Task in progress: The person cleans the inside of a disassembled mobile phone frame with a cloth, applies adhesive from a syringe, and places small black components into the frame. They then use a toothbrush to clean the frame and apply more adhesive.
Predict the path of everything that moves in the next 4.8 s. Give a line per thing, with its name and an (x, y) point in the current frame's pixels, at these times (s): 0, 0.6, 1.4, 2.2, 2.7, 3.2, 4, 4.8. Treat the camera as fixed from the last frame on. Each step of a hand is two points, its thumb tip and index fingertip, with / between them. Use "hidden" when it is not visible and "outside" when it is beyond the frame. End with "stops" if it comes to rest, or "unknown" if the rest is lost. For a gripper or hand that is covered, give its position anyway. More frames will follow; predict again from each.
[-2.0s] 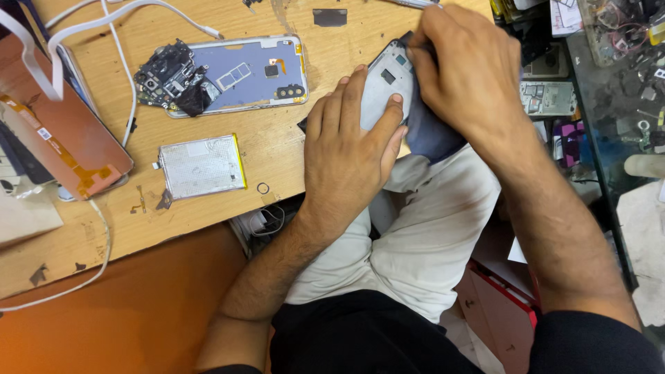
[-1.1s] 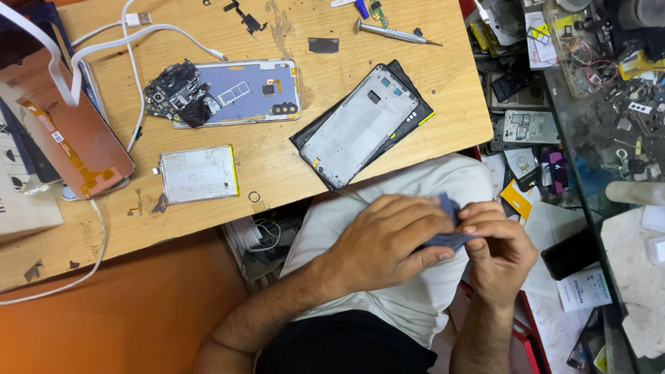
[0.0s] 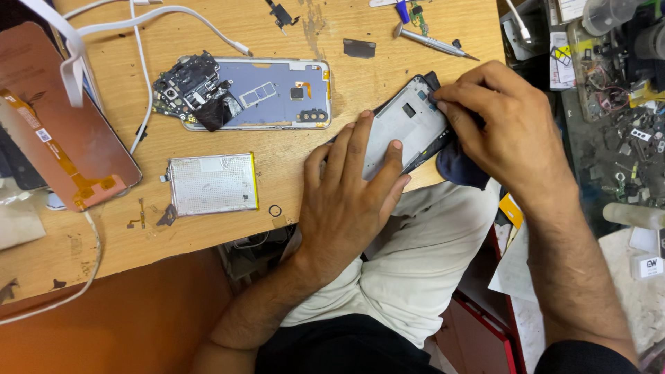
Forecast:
blue cloth: (460, 166) (442, 166) (469, 132) (468, 148) (538, 138) (531, 161) (520, 197) (410, 290)
silver phone frame: (387, 135) (385, 141) (397, 141) (390, 143) (388, 143) (389, 143) (387, 144) (396, 148)
left hand: (405, 182)/(394, 145) (404, 181)/(394, 147) (406, 183)/(396, 147) (382, 187)/(383, 150) (382, 188)/(383, 151) (381, 184)/(382, 151) (381, 184)/(382, 147) (415, 290)/(402, 274)
right hand: (439, 105)/(440, 94) (430, 90)/(431, 89) (459, 101)/(437, 86) (457, 112)/(434, 109) (527, 97)/(524, 102) (447, 121)/(437, 112) (539, 166)/(527, 165) (410, 284)/(407, 262)

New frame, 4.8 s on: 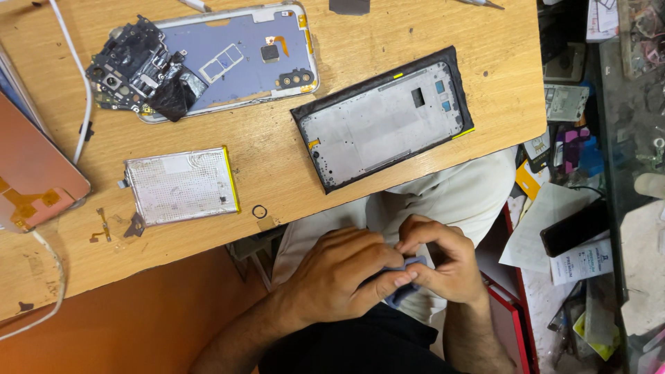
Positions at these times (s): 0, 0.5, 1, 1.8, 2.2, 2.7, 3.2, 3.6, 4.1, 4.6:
blue cloth: (403, 280) (406, 245) (422, 265) (504, 301) (607, 324) (546, 226) (437, 187) (432, 175) (420, 171) (430, 171)
needle-tip squeeze bottle: (650, 185) (650, 185) (650, 185) (650, 185) (633, 160) (591, 102) outside outside outside outside
left hand: (407, 283)/(394, 265) (359, 246)/(350, 229) (405, 268)/(418, 256) (534, 277)/(531, 265) outside (599, 129)/outside (512, 13)/outside outside outside outside
right hand: (404, 274)/(401, 248) (458, 249)/(451, 239) (402, 274)/(411, 235) (504, 310)/(506, 281) outside (609, 194)/(609, 171) (507, 114)/(504, 70) (496, 98)/(484, 50) (481, 95)/(474, 35) (489, 98)/(482, 32)

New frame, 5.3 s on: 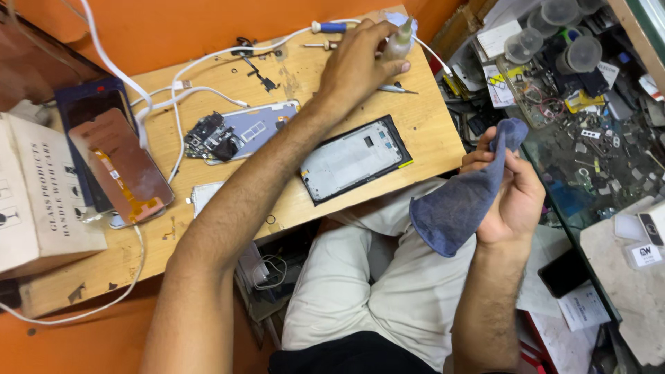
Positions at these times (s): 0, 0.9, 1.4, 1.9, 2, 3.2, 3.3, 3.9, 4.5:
blue cloth: (465, 197) (397, 124) (404, 146) (411, 160) (408, 162) (420, 166) (412, 170) (425, 150) (411, 167)
silver phone frame: (352, 161) (340, 132) (332, 129) (335, 129) (333, 129) (339, 136) stops
needle-tip squeeze bottle: (398, 44) (377, 49) stops
left hand: (408, 66)/(398, 33) (366, 158)/(333, 108) (362, 154)/(326, 106) (362, 154)/(329, 106) (362, 154)/(328, 105) (364, 162)/(333, 113) stops
right hand: (511, 156)/(502, 132) (387, 119)/(401, 104) (377, 110)/(390, 103) (379, 103)/(388, 98) (378, 114)/(388, 104) (385, 109)/(391, 105) (389, 117)/(394, 110) (407, 119)/(421, 115) (384, 113)/(391, 107)

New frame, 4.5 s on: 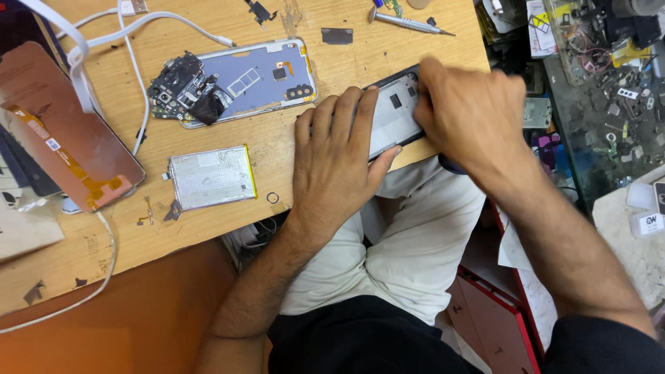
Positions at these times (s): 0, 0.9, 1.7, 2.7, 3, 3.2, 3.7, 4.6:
blue cloth: (450, 164) (458, 169) (441, 210) (484, 183) (490, 142) (490, 138) (484, 140) (479, 147)
silver phone frame: (374, 119) (377, 126) (385, 131) (385, 131) (379, 134) (376, 127) stops
left hand: (398, 153)/(370, 88) (398, 158)/(373, 95) (460, 243)/(449, 228) (431, 189)/(411, 170) (383, 175)/(375, 127) (377, 168)/(366, 126) stops
right hand: (424, 92)/(435, 86) (424, 99)/(438, 90) (470, 229)/(469, 220) (525, 154)/(524, 143) (441, 89)/(424, 83) (446, 86)/(426, 89) (442, 86)/(424, 91) (450, 85)/(430, 95)

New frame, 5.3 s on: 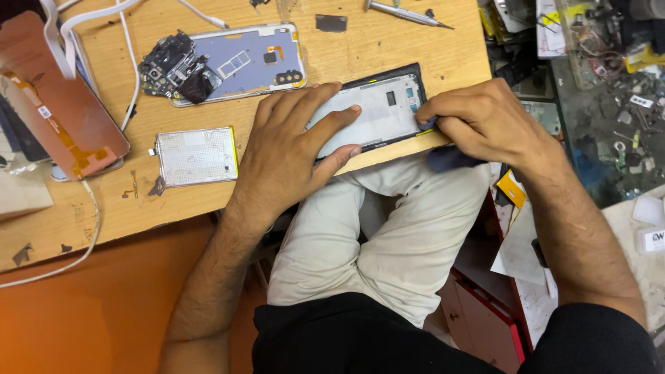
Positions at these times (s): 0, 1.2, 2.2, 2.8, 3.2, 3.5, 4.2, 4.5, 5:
blue cloth: (449, 156) (597, 176) (599, 166) stops
silver phone frame: (364, 116) (373, 154) (404, 131) (401, 109) (398, 110) stops
black rectangular pad: (366, 114) (376, 153) (404, 132) (398, 108) (394, 109) stops
needle-tip squeeze bottle: outside outside outside (498, 11) (442, 81) (419, 72) (413, 69) (410, 66) (408, 62)
left hand: (357, 154)/(352, 114) (392, 202)/(357, 156) (394, 175)/(398, 144) (399, 143)/(397, 124) (423, 154)/(399, 125) (415, 146)/(398, 124) (407, 138)/(395, 129) stops
right hand: (445, 113)/(423, 117) (646, 183)/outside (460, 42)/(470, 14) (470, 26)/outside (425, 102)/(441, 59) (411, 90)/(418, 54) (412, 87)/(419, 55) (415, 88)/(416, 54) (421, 87)/(422, 55)

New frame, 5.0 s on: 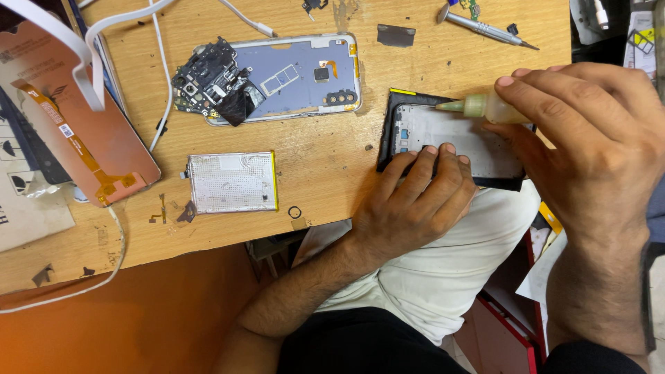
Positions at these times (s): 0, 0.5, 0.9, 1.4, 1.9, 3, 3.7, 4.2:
silver phone frame: (456, 141) (456, 141) (456, 141) (456, 141) (456, 141) (469, 148) (492, 135) (494, 130)
black rectangular pad: (452, 140) (452, 140) (452, 140) (452, 140) (452, 140) (468, 146) (489, 134) (490, 129)
needle-tip squeeze bottle: (505, 107) (531, 112) (550, 120) outside outside outside hidden hidden
small dark flat blade piece: (396, 35) (396, 35) (396, 35) (396, 35) (396, 35) (489, 126) (450, 139) (441, 142)
left hand: (468, 175)/(455, 165) (469, 180)/(457, 160) (472, 187)/(457, 160) (466, 201)/(468, 162) (441, 197)/(459, 165) (439, 196)/(410, 151) (433, 202)/(436, 173) (433, 195)/(432, 179)
right hand: (499, 122)/(513, 89) (526, 133)/(543, 108) (525, 139)/(559, 102) outside (456, 47)/(457, 16) (493, 129)/(504, 118) (454, 137)/(469, 126) (447, 140)/(457, 138)

